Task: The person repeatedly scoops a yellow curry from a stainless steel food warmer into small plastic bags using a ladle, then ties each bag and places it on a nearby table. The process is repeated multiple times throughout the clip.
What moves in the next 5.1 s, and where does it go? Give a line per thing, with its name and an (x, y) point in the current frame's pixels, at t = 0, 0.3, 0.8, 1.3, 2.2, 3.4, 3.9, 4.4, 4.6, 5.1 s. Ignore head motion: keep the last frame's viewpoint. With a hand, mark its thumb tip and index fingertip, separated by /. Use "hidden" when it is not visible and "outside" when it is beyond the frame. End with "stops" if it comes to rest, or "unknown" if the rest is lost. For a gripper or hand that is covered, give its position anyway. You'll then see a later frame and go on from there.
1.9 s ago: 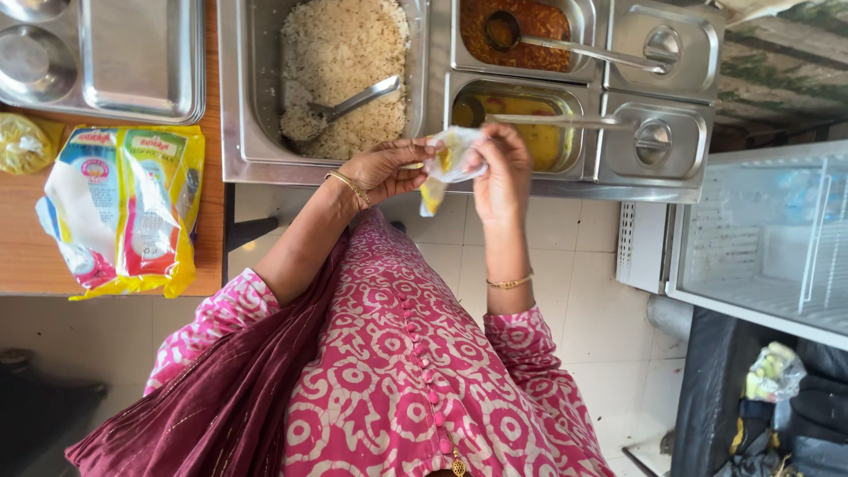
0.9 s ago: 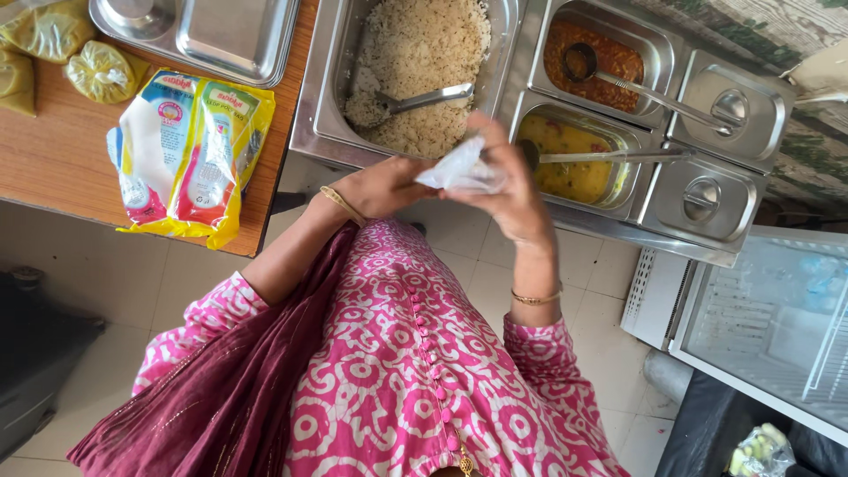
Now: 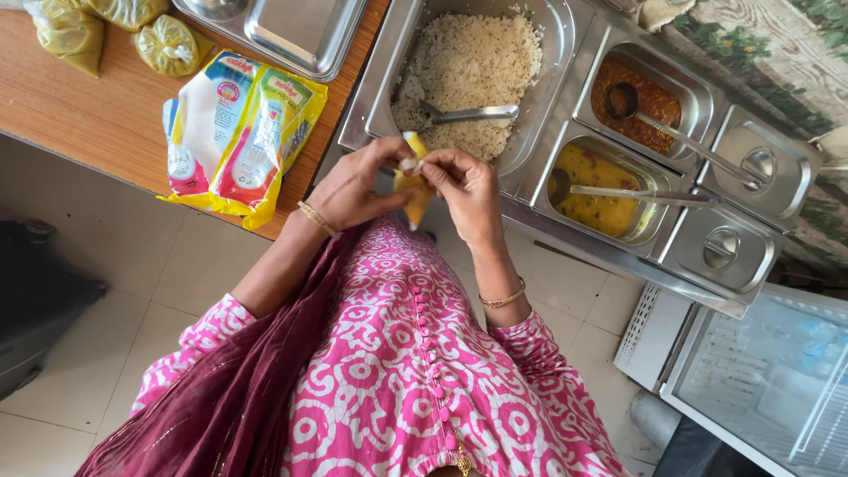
small clear plastic bag: (413, 179) (391, 180) (355, 159) (329, 194) (179, 63) stops
small clear plastic bag: hidden hidden hidden hidden (194, 113) (483, 169) (465, 149) (432, 134) (445, 137) (503, 159)
left hand: (409, 193)/(402, 148) (384, 172)/(379, 138) (331, 154)/(313, 126) (299, 181)/(291, 116) (205, 136)/(204, 134) (442, 194)/(438, 149) (391, 155)/(400, 148) (412, 166)/(400, 160) (458, 187)/(418, 172) (456, 184)/(458, 166)
right hand: (425, 165)/(423, 160) (397, 165)/(394, 143) (325, 158)/(326, 136) (300, 162)/(297, 155) (364, 166)/(360, 162) (536, 168)/(542, 150) (516, 171)/(551, 138) (496, 158)/(536, 137) (448, 180)/(478, 149) (522, 202)/(535, 189)

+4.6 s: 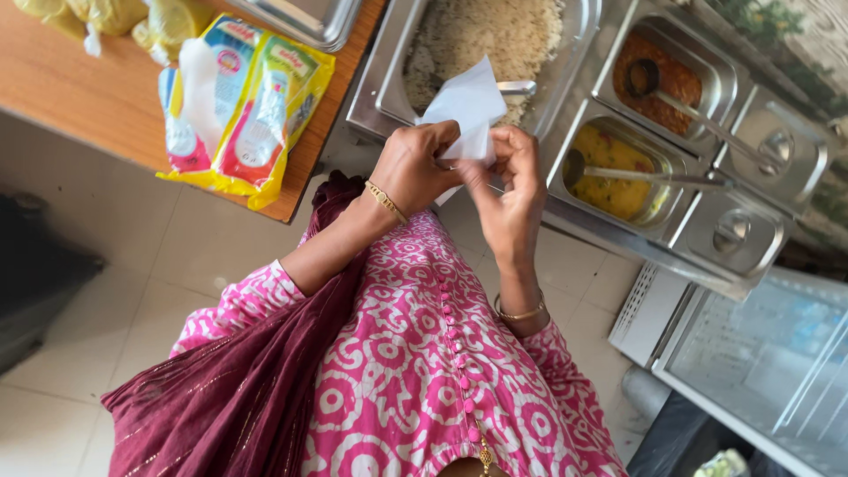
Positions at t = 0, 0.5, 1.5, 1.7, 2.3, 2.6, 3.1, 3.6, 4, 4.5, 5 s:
long steel ladle: (639, 176) (639, 176) (639, 176) (639, 176) (638, 168) (661, 209) (610, 219) (644, 253) (695, 261) (638, 256) (622, 228)
small clear plastic bag: (465, 117) (521, 140) (564, 188) (576, 185) (568, 123) (563, 135) (569, 126) (573, 121) (586, 129) (603, 144) (594, 140)
left hand: (476, 170)/(434, 154) (471, 166)/(475, 147) (538, 168)/(566, 168) (544, 184)/(585, 178) (543, 138)/(587, 112) (540, 159)/(579, 122) (550, 150)/(584, 117) (559, 156)/(598, 112) (581, 173)/(620, 123) (582, 169)/(615, 111) (578, 164)/(606, 104)
right hand: (467, 163)/(500, 131) (540, 185)/(554, 172) (594, 190)/(611, 172) (564, 205)/(575, 193) (654, 161)/(650, 168) (676, 210)/(673, 204) (613, 227)/(612, 215) (666, 288)/(663, 278) (701, 304)/(701, 291) (612, 284)/(605, 274) (608, 239)/(605, 229)

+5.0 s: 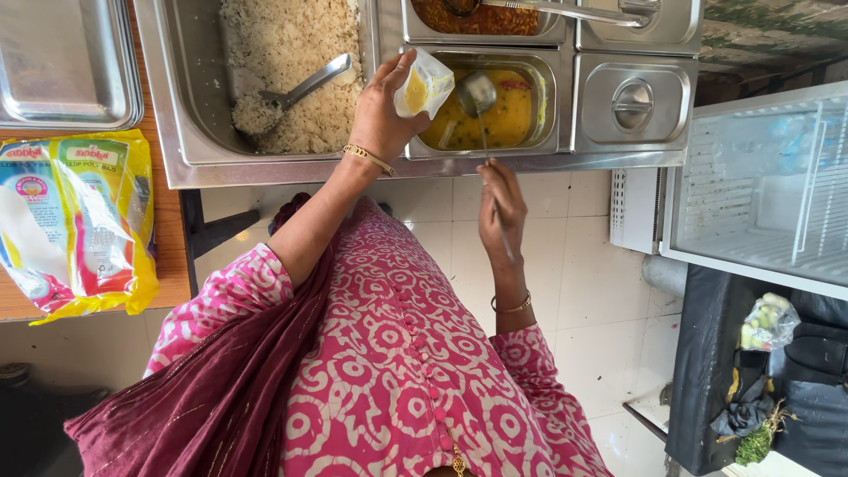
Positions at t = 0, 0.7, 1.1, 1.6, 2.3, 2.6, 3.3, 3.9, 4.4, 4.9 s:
long steel ladle: (488, 166) (532, 170) (507, 165) (513, 84) stops
small clear plastic bag: (423, 87) (426, 89) (417, 87) (419, 103) (393, 152) (342, 154) (297, 192) (228, 184) (162, 215) (132, 260)
left hand: (423, 118)/(411, 47) (426, 121)/(419, 49) (417, 116)/(407, 49) (411, 113)/(409, 83) (370, 143)/(371, 132) (373, 189)/(350, 124) (296, 200)/(297, 179) (204, 179)/(160, 154) (143, 217)/(102, 194) (97, 243)/(28, 188)
right hand: (489, 179)/(483, 169) (558, 215)/(555, 201) (532, 212)/(522, 200) (471, 158)/(452, 154) (434, 137)/(427, 126) (360, 164)/(361, 144) (331, 180)/(323, 158) (245, 184)/(245, 179) (141, 212)/(117, 197) (105, 252)/(80, 245)

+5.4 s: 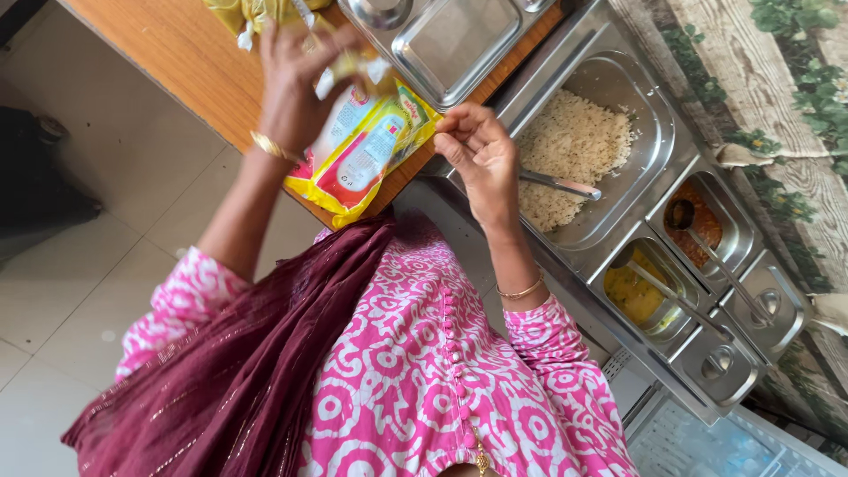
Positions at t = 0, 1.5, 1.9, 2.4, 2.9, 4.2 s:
small clear plastic bag: (358, 69) (378, 75) stops
small clear plastic bag: hidden (598, 290) (623, 302) (620, 307) (604, 322) (648, 268)
left hand: (351, 89)/(354, 55) (580, 286)/(578, 281) (597, 311)/(587, 309) (594, 307)/(604, 305) (574, 304)/(580, 304) (619, 259)/(662, 269)
right hand: (443, 143)/(452, 122) (628, 314)/(664, 320) (639, 337)/(688, 346) (609, 322)/(622, 322) (646, 345)/(648, 338) (668, 315)/(664, 313)

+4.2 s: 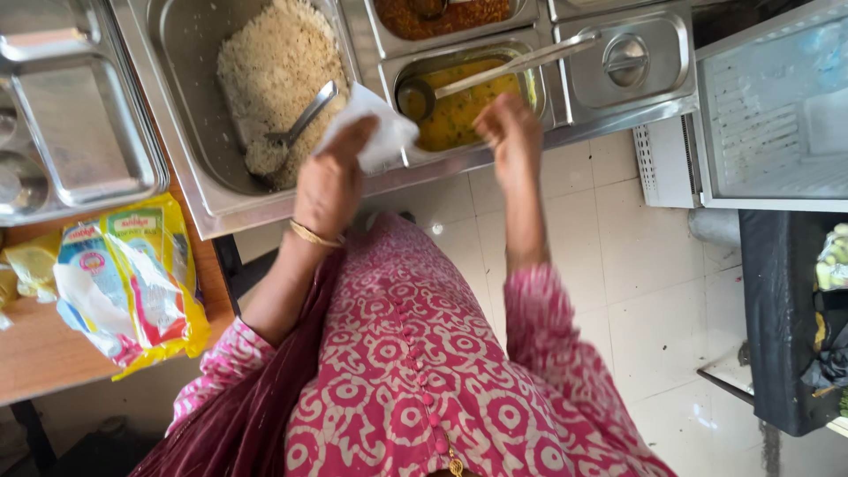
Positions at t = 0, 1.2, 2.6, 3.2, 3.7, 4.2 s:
long steel ladle: (493, 74) (484, 142) (524, 155) (497, 154) (469, 165) (501, 140)
small clear plastic bag: (371, 129) (364, 107) (405, 94) (395, 98) (396, 98) (382, 108)
left hand: (344, 151)/(377, 116) (383, 141)/(367, 86) (410, 123)/(384, 63) (401, 127)/(373, 66) (398, 122)/(371, 60) (377, 121)/(362, 85)
right hand: (497, 103)/(496, 103) (514, 150)/(507, 143) (556, 204)/(559, 194) (521, 171)/(517, 163) (499, 219)/(488, 213) (543, 165)/(539, 159)

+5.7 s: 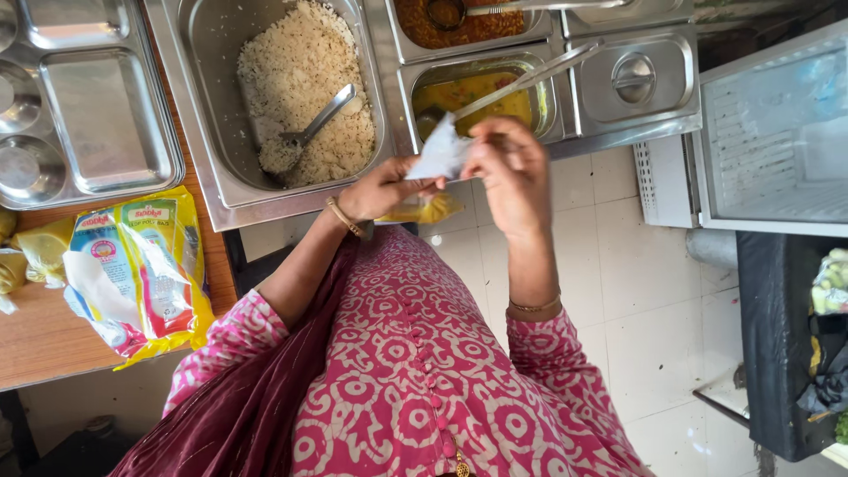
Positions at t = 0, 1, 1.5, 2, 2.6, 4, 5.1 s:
small clear plastic bag: (431, 179) (354, 198) (273, 227) (236, 269) (41, 250) stops
small clear plastic bag: hidden hidden hidden hidden (96, 285) (379, 149) (433, 164)
left hand: (435, 189)/(449, 189) (333, 216)/(306, 185) (232, 245)/(200, 224) (178, 307)/(143, 276) (126, 304)/(116, 303) (407, 207)/(371, 203) (421, 190)/(418, 162)
right hand: (471, 152)/(475, 130) (348, 182)/(344, 176) (253, 240)/(239, 233) (150, 259)/(138, 252) (203, 271)/(198, 266) (398, 184)/(417, 152) (443, 180)/(456, 166)

